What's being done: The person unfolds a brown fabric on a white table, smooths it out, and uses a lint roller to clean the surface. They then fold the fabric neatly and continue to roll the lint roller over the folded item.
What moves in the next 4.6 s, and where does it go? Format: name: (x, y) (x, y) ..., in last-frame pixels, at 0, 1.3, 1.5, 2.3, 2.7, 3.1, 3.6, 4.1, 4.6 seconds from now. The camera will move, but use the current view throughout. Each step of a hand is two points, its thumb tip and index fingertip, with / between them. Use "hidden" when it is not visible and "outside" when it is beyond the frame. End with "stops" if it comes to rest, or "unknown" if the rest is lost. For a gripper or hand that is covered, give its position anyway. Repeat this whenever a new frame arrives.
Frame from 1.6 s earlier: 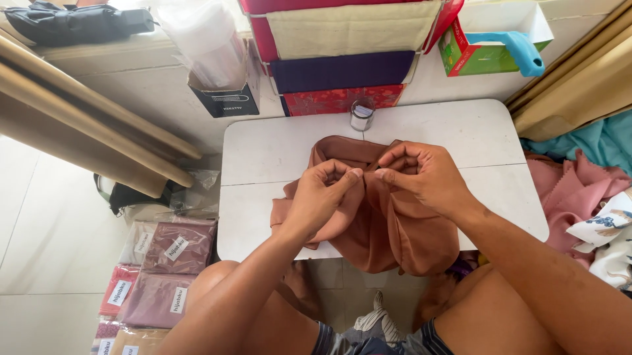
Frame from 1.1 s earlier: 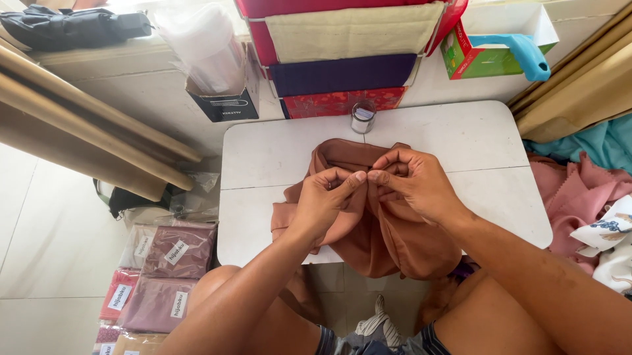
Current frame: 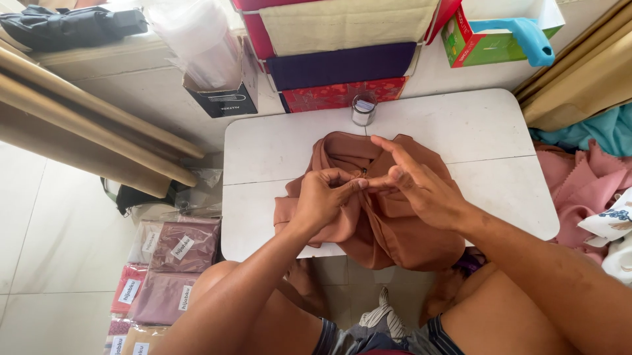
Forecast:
brown fabric scarf: (375, 205) (378, 207) (381, 208) (315, 256) (269, 218) (279, 242) (304, 286) (298, 250) (289, 239)
left hand: (364, 186)/(359, 184) (366, 187)/(363, 184) (370, 214)/(368, 204) (103, 271)/(118, 284) (62, 136)/(65, 133) (84, 123)/(89, 119) (100, 131)/(104, 125) (115, 138)/(117, 133) (115, 149)/(123, 142)
right hand: (397, 166)/(375, 141) (370, 183)/(363, 158) (391, 159)/(376, 155) (394, 174)/(385, 176) (454, 230)/(485, 213) (496, 308)/(509, 302) (532, 340)/(556, 335) (517, 324)/(522, 297) (453, 287)/(477, 258)

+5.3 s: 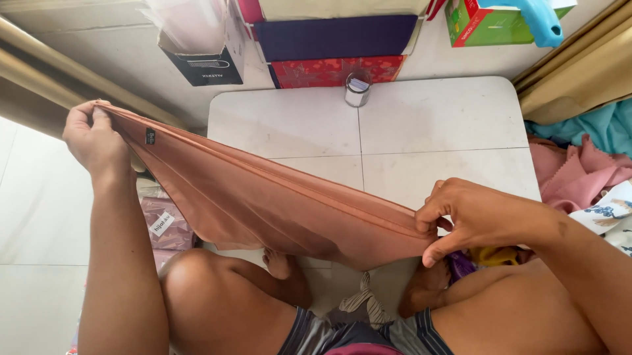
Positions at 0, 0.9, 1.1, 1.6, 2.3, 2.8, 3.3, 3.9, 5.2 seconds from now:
brown fabric scarf: (272, 202) (297, 179) (301, 181) (302, 184) (333, 171) (358, 229) (357, 157) (356, 168) (353, 180)
left hand: (94, 111)/(107, 105) (92, 116)/(101, 109) (100, 115)/(111, 109) (100, 114)/(111, 108) (136, 117)/(143, 115) (124, 138)/(140, 140) (185, 83)/(188, 82) (247, 96)/(249, 96) (238, 106)/(239, 107)
right hand: (425, 263)/(432, 246) (451, 172)/(475, 158) (467, 162)/(490, 151) (486, 161)/(505, 114) (570, 106)/(573, 93) outside (561, 58)/(565, 47) (487, 90)/(485, 91) (475, 94)/(472, 90)

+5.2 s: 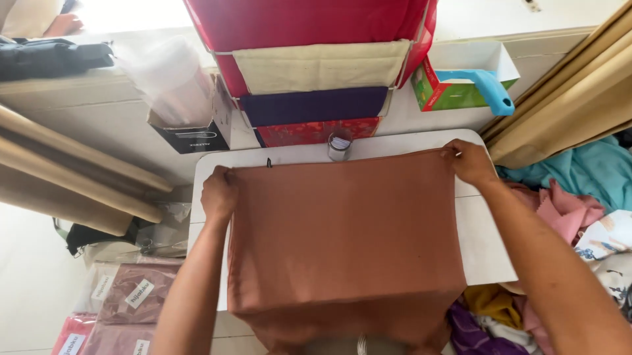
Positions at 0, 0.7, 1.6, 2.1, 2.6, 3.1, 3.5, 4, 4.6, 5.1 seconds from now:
brown fabric scarf: (344, 240) (345, 235) (336, 255) (333, 240) (353, 228) (351, 228) (335, 232) stops
blue lint roller: (480, 81) (480, 81) (480, 81) (497, 92) (429, 240) (425, 237) (419, 225) (420, 185) (425, 220) (441, 255)
left hand: (229, 174)/(230, 174) (255, 179)/(241, 162) (229, 216)/(226, 194) (233, 250)/(229, 231) (254, 199)/(248, 192) (230, 177)/(231, 169) (251, 188)/(253, 180) (272, 216)/(261, 178) (262, 231)/(261, 205) (252, 241)/(251, 205)
right hand: (448, 155)/(445, 152) (417, 165)/(427, 140) (439, 102)/(477, 76) (520, 116)/(525, 79) (457, 243)/(443, 223) (443, 255)/(440, 231) (441, 249)/(437, 223) (435, 206)/(437, 192) (440, 221)/(440, 211) (455, 256)/(454, 247)

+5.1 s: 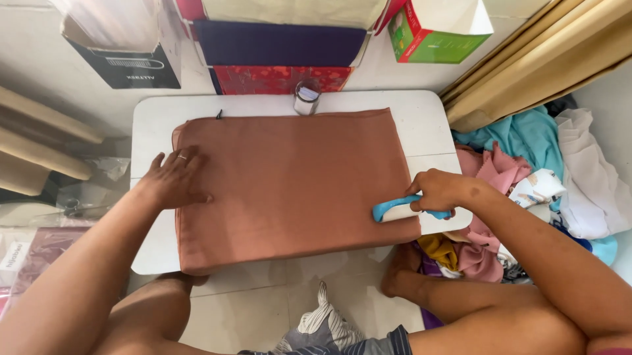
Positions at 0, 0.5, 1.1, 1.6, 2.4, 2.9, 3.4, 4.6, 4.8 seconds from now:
blue lint roller: (403, 207) (387, 160) (333, 176) (354, 176) (368, 170) (363, 152) (223, 153) (400, 133) (391, 155)
left hand: (205, 199)/(202, 160) (199, 205)/(200, 162) (200, 208)/(199, 162) (198, 197)/(196, 162) (184, 184)/(187, 159) (179, 169)/(180, 159) (164, 164)/(170, 146) (181, 159)/(179, 136) (210, 175)/(204, 142)
right hand: (415, 208)/(413, 200) (397, 178)/(398, 165) (367, 175)/(348, 170) (385, 174)/(363, 171) (408, 169)/(380, 163) (401, 151)/(371, 145) (263, 158)/(236, 149) (438, 148)/(414, 130) (410, 166)/(403, 150)

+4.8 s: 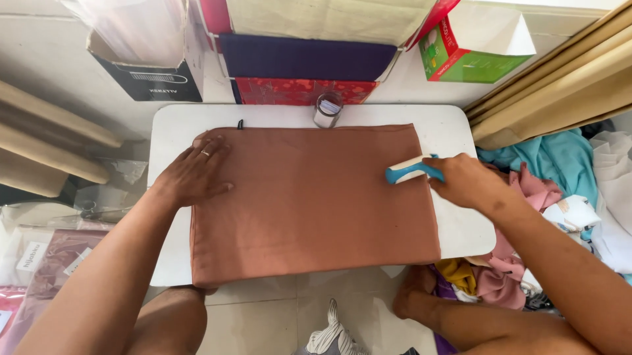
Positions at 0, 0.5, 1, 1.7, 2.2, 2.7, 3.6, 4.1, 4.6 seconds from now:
blue lint roller: (412, 170) (403, 168) (412, 194) (403, 179) (323, 164) (196, 160) (403, 171) (213, 200) (294, 195)
left hand: (227, 185)/(222, 151) (228, 199)/(226, 151) (225, 199)/(224, 151) (224, 200)/(225, 151) (197, 170)/(204, 149) (175, 161)/(177, 155) (190, 186)/(199, 167) (181, 168)/(192, 151) (202, 198)/(213, 172)
right hand: (431, 181)/(424, 164) (423, 175)/(426, 167) (428, 197)/(431, 188) (421, 184)/(421, 172) (356, 164)/(340, 155) (232, 160)/(209, 152) (438, 170)/(410, 164) (246, 196)/(223, 193) (325, 205)/(310, 194)

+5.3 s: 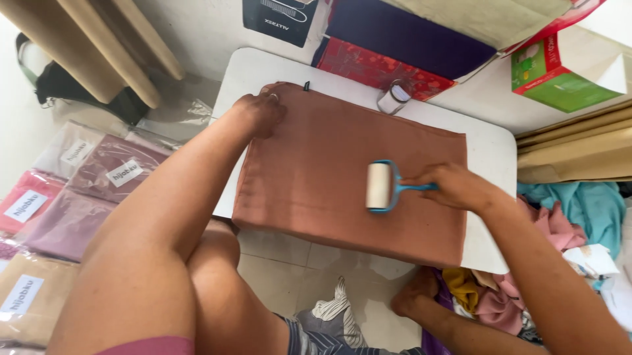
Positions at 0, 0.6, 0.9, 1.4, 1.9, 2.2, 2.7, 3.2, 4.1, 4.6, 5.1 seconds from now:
blue lint roller: (389, 186) (288, 189) (414, 226) (443, 238) (274, 207) (284, 206) (461, 250) (473, 260) (460, 231) (433, 243) (439, 138)
left hand: (265, 133)/(279, 116) (262, 141)/(276, 124) (263, 182)/(288, 129) (259, 178)/(286, 132) (257, 156)/(287, 133) (265, 168)/(289, 131) (256, 181)/(292, 127) (269, 173)/(290, 128) (274, 168)/(288, 131) (269, 163)/(286, 131) (269, 166)/(286, 134)
right hand: (419, 197)/(401, 186) (321, 209)/(302, 192) (447, 245)/(428, 229) (482, 256)/(456, 238) (308, 221)/(282, 212) (320, 226)/(298, 213) (497, 275)/(473, 254) (495, 287)/(488, 262) (468, 251)/(466, 237) (441, 263)/(438, 249) (439, 159)/(443, 142)

